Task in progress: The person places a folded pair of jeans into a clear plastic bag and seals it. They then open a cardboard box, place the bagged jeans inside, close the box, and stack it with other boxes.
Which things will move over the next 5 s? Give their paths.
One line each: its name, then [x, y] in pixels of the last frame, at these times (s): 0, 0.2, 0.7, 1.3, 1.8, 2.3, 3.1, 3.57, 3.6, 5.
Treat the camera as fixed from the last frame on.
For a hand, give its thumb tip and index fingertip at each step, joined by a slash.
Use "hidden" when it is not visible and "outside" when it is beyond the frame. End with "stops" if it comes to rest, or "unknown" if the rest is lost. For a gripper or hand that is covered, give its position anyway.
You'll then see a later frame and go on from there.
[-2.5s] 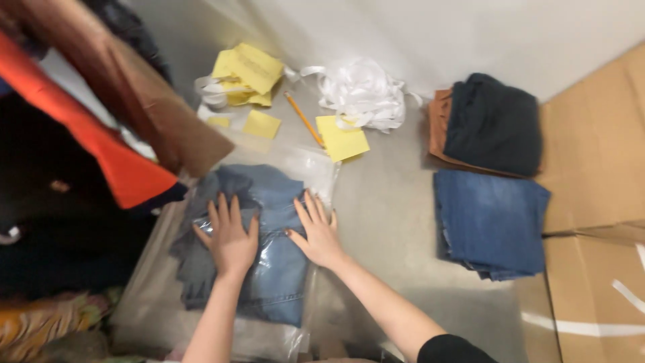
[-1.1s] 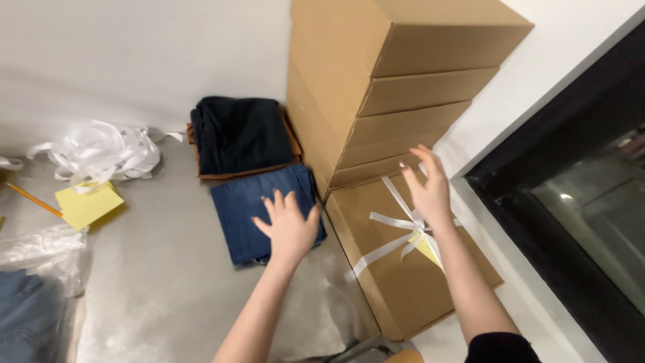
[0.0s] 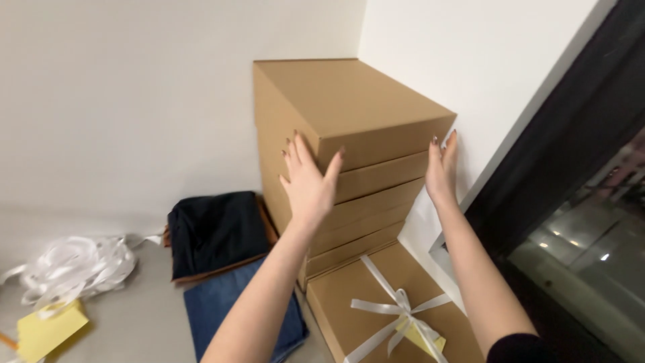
brown cardboard mailer box: [348, 109] [349, 105] [351, 107] [346, 116] [347, 125] [320, 183] outside outside outside outside
left hand: [343, 150]/[295, 134] [345, 139]/[297, 122] [347, 134]/[297, 108] [289, 137]/[256, 117] [269, 153]/[264, 142] outside/[168, 279] unknown
right hand: [434, 138]/[453, 132] [439, 117]/[452, 114] [444, 118]/[454, 119] [442, 118]/[438, 124] [440, 147]/[442, 142] [451, 266]/[458, 255] outside outside outside outside

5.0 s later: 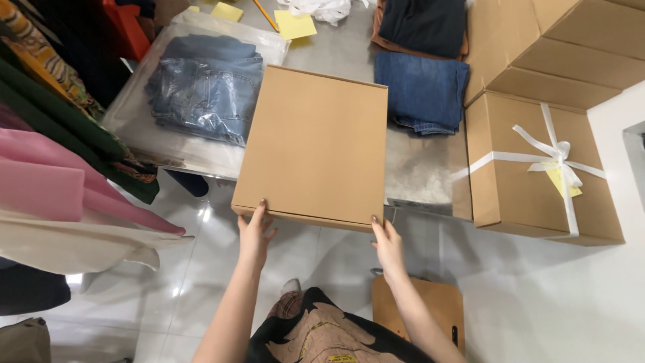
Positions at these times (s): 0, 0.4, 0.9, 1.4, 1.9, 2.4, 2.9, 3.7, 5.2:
brown cardboard mailer box: [317, 144] [310, 148] [311, 167] [308, 168] [323, 172] [333, 178] [323, 140] [365, 154] [352, 155]
left hand: [264, 195]/[239, 213] [275, 199]/[255, 209] [229, 199]/[238, 209] [233, 204]/[240, 209] [220, 196]/[224, 202] [257, 196]/[254, 209] [291, 198]/[285, 205] [247, 154]/[231, 162] [281, 178]/[266, 217]
right hand: [371, 215]/[379, 215] [370, 221]/[372, 222] [369, 193]/[356, 194] [353, 199]/[358, 201] [387, 200]/[377, 201] [406, 198]/[394, 202] [433, 214]/[413, 205] [433, 176]/[429, 178] [414, 199]/[423, 218]

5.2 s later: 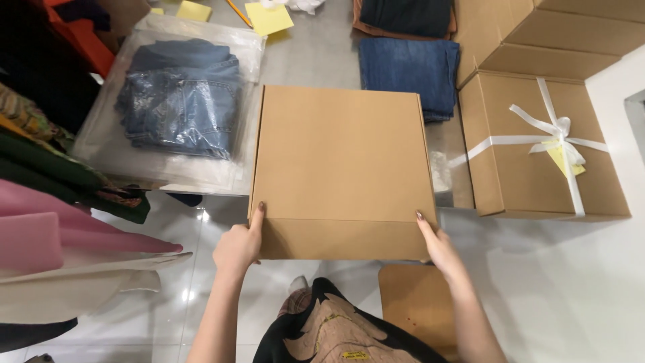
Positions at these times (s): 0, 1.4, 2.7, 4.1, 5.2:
brown cardboard mailer box: [343, 166] [334, 174] [334, 133] [323, 44] [315, 42]
left hand: [268, 203]/[258, 242] [222, 175]/[199, 194] [237, 167]/[236, 175] [229, 87]/[229, 100] [151, 116]/[149, 134]
right hand: [414, 208]/[425, 223] [467, 220]/[497, 150] [499, 23]/[503, 25] outside [173, 24]/[183, 11]

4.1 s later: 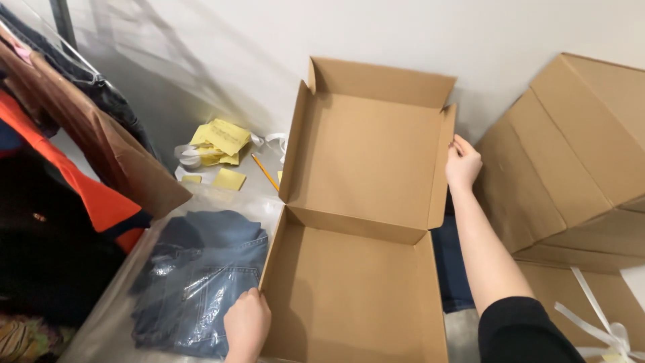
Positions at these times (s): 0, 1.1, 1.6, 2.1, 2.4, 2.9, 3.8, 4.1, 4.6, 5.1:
light blue jeans in clear plastic bag: [200, 282] [200, 282] [207, 281] [206, 283] [202, 285] [159, 311] [350, 294] [347, 293] [345, 292] [326, 250]
left hand: [260, 295]/[257, 306] [168, 338]/[159, 353] [163, 335]/[159, 344] [169, 321]/[164, 328] [170, 326]/[166, 332] outside [318, 286]/[309, 279] [310, 282]/[289, 263] [332, 272]/[317, 247] [295, 164]/[275, 160]
right hand: [452, 146]/[455, 137] [211, 223]/[223, 203] [204, 229]/[228, 223] [201, 236]/[217, 210] [201, 241]/[201, 231] [170, 256]/[167, 245] [395, 294]/[404, 286] [394, 289]/[415, 277] [370, 280]/[381, 257] [428, 171]/[443, 167]

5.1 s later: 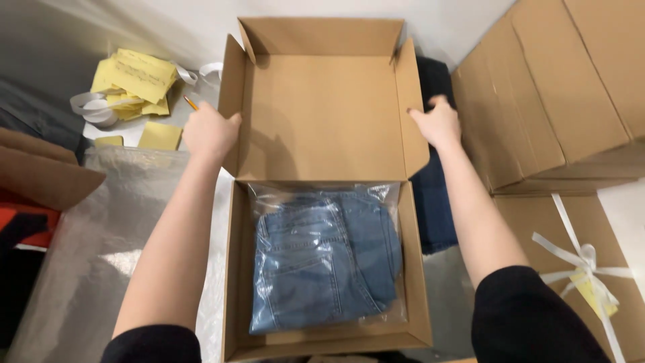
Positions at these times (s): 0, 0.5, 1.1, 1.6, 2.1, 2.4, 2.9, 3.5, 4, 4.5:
brown cardboard mailer box: [322, 197] [323, 191] [301, 154] [298, 175] [303, 191] [304, 222] [300, 250] [295, 232] [297, 230] [304, 225]
left hand: [240, 118]/[210, 115] [222, 112]/[218, 121] [159, 88]/[165, 105] [194, 170]/[197, 163] [196, 188]/[195, 186] [198, 272]/[176, 245] [187, 354]/[162, 324] outside/[217, 315] [227, 360]/[202, 299] [194, 328]/[185, 276]
right hand: [413, 111]/[431, 102] [419, 108]/[425, 120] [432, 70]/[424, 90] [395, 140]/[390, 149] [386, 185]/[383, 177] [418, 234]/[420, 217] [428, 302]/[424, 268] [396, 319]/[387, 281] [392, 304]/[398, 262] [447, 254]/[437, 228]

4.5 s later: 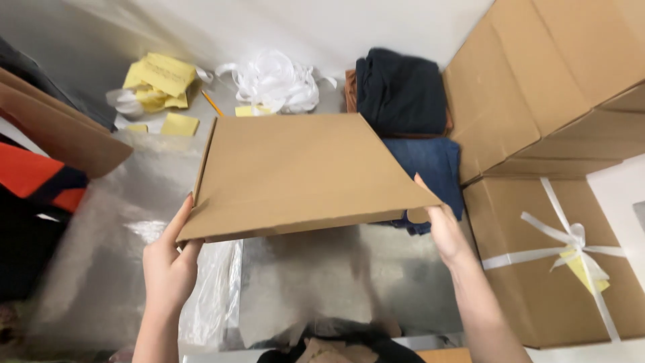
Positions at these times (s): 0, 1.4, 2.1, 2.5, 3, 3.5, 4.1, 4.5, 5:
brown cardboard mailer box: [297, 173] [303, 111] [300, 108] [298, 107] [297, 104] [295, 102] [294, 99] [293, 100] [294, 132]
left hand: [197, 240]/[191, 198] [174, 93]/[176, 103] [172, 92]/[174, 110] [171, 91]/[173, 113] [168, 86]/[170, 109] [166, 84]/[169, 109] [158, 67]/[185, 75] [165, 63]/[159, 65] [203, 145]/[156, 96]
right hand: [423, 191]/[417, 176] [421, 88]/[422, 107] [422, 92]/[424, 106] [418, 89]/[418, 104] [418, 86]/[418, 99] [417, 76]/[414, 91] [439, 67]/[405, 76] [424, 78]/[413, 64] [390, 137]/[409, 93]

